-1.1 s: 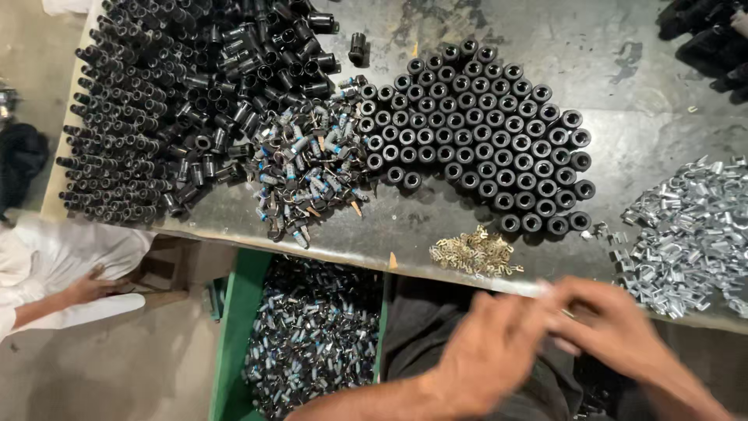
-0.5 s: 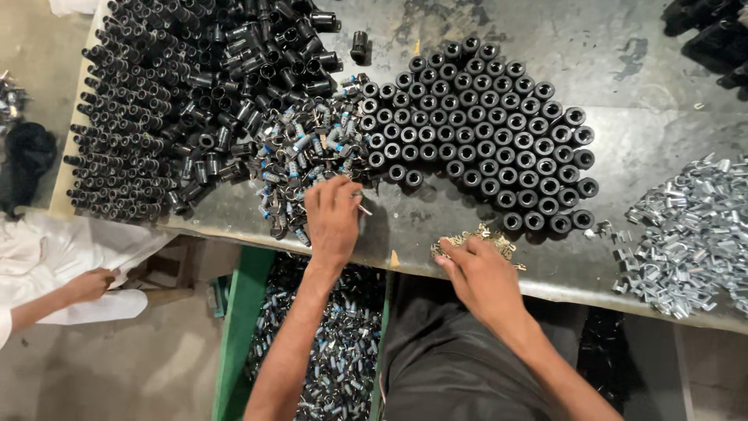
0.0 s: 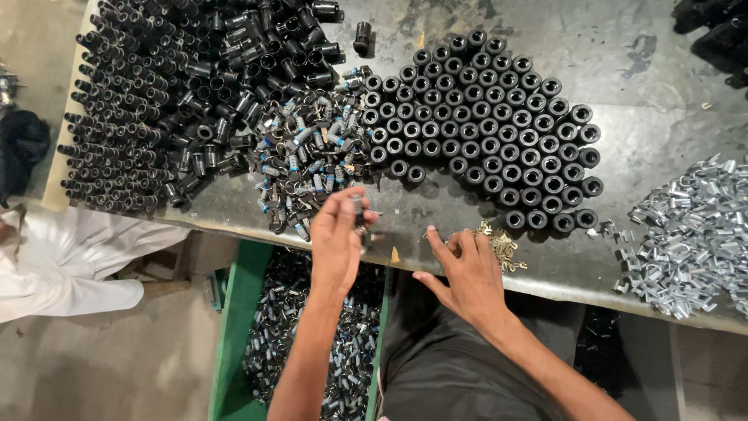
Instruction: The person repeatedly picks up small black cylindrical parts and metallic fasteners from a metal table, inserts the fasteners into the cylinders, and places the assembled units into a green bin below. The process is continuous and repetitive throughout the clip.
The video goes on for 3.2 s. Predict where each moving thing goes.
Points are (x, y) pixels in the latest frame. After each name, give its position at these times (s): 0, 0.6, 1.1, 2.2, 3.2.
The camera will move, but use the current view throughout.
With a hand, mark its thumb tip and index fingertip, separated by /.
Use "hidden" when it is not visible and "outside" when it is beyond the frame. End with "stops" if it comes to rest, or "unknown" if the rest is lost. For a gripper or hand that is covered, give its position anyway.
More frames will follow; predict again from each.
black cylindrical housing: (416, 174) (416, 174) (416, 174) (437, 246) (407, 218)
grey and blue lock core with key: (358, 214) (408, 256) (434, 257) (464, 252) (389, 254)
left hand: (351, 204)/(359, 193) (399, 242)/(411, 235) (431, 260)/(432, 246) (448, 255)/(447, 234) (387, 257)/(391, 247)
right hand: (422, 279)/(430, 237) (447, 257)/(441, 246) (450, 261)/(452, 251) (473, 264)/(470, 248) (428, 294)/(426, 278)

